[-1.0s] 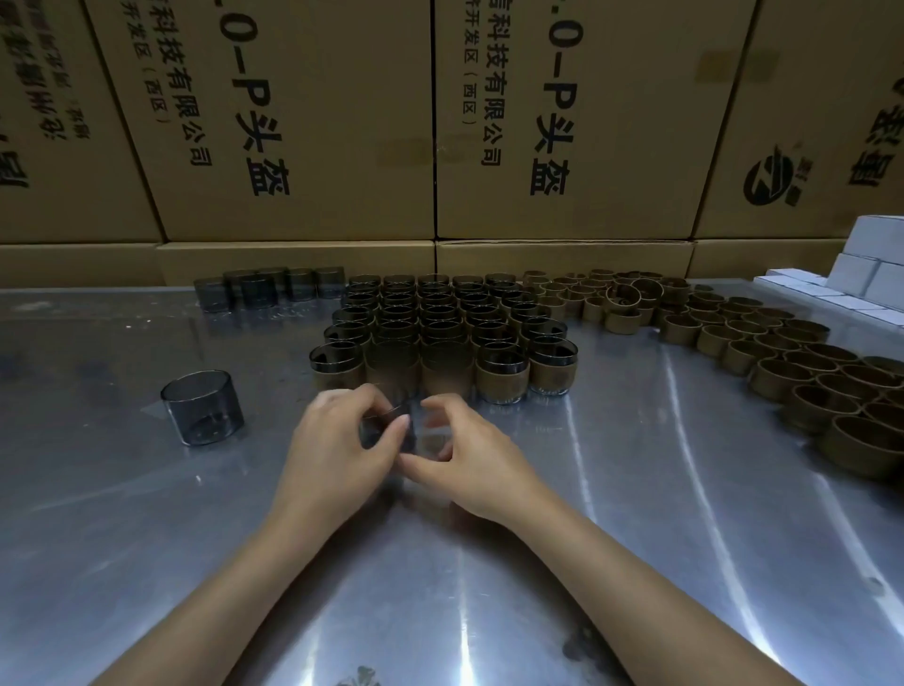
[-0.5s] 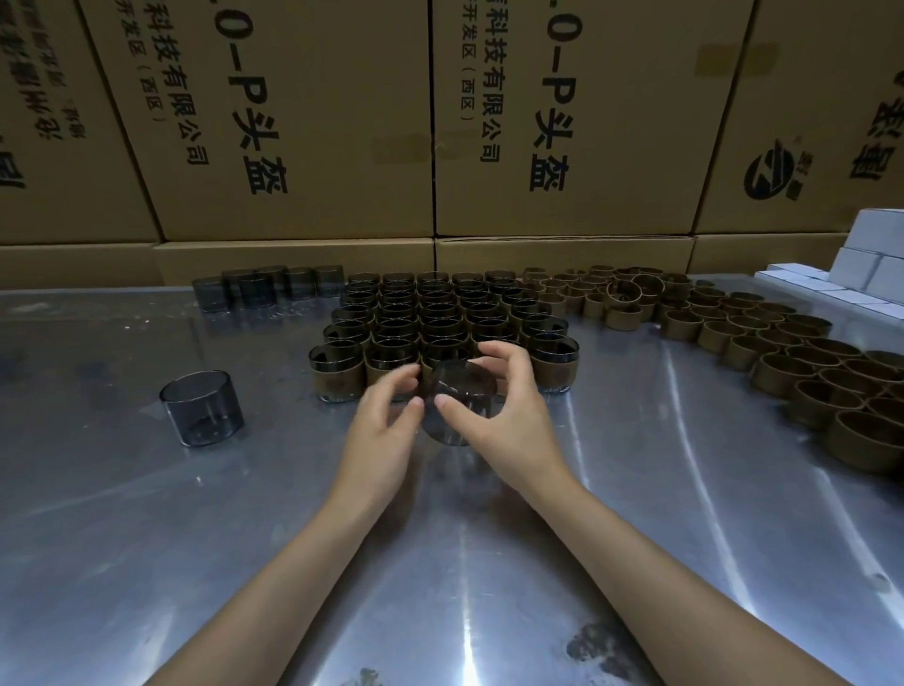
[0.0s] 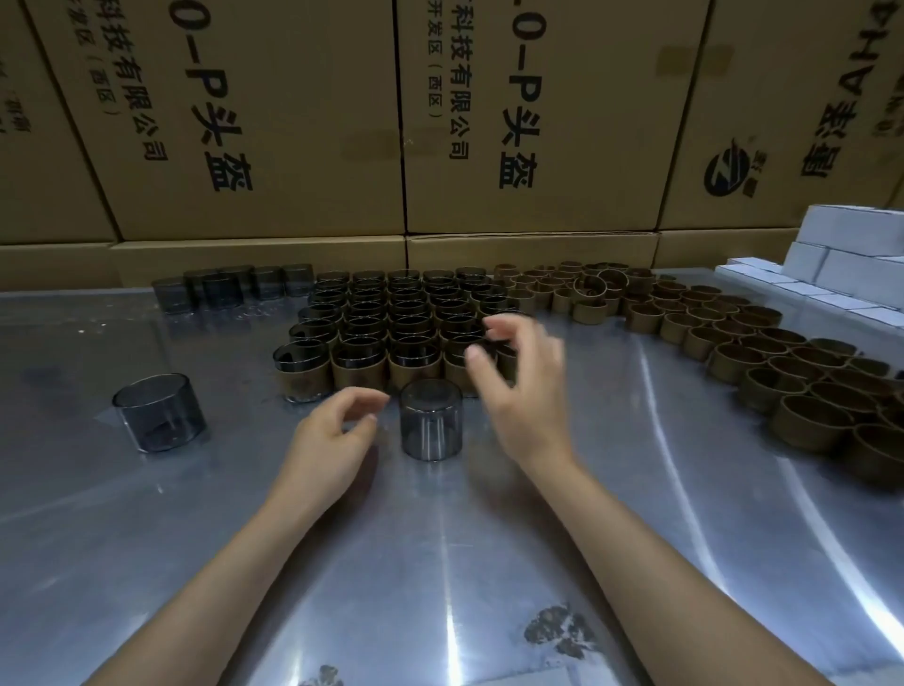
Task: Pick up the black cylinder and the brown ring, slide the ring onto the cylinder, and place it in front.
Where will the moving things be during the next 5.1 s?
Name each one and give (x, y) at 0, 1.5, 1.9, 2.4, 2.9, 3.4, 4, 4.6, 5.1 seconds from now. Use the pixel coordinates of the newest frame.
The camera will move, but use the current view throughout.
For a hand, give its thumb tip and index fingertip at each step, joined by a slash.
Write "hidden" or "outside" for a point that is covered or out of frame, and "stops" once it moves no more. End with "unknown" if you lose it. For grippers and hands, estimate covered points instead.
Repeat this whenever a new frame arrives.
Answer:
brown ring sleeve: (733, 362) (487, 373) (419, 396) (419, 392) (413, 395) (408, 396) (414, 410) (404, 420) (402, 431)
left hand: (369, 416)/(390, 400) (411, 401)/(406, 364) (450, 430)/(439, 355) (439, 420)/(432, 353) (428, 407)/(435, 380) (398, 390)/(427, 391) (403, 399)/(413, 377) (397, 392)/(434, 398) (384, 378)/(445, 396)
right hand: (470, 347)/(482, 319) (469, 355)/(469, 355) (430, 374)/(423, 357) (444, 381)/(426, 365) (434, 385)/(419, 376) (434, 392)/(424, 392) (438, 407)/(436, 376) (444, 425)/(416, 419) (464, 389)/(403, 399)

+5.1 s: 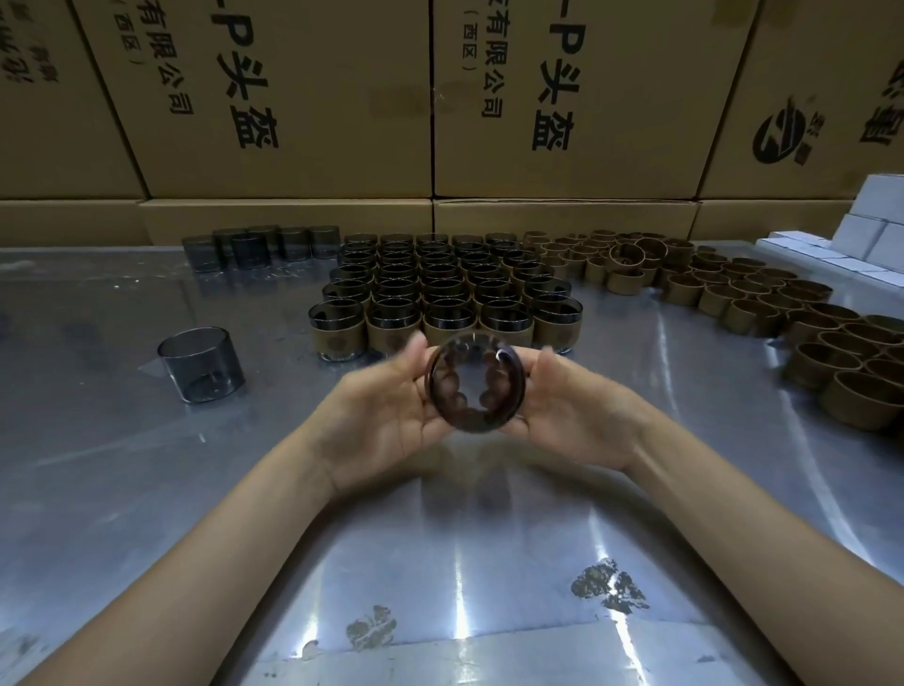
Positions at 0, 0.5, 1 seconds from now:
black translucent glass cylinder: (475, 382) (462, 385) (455, 358)
brown ring sleeve: (475, 379) (462, 394) (455, 367)
left hand: (438, 332)/(491, 356) (456, 371)/(456, 371) (440, 370)/(432, 329)
right hand: (523, 345)/(451, 357) (470, 375)/(467, 375) (460, 352)/(477, 335)

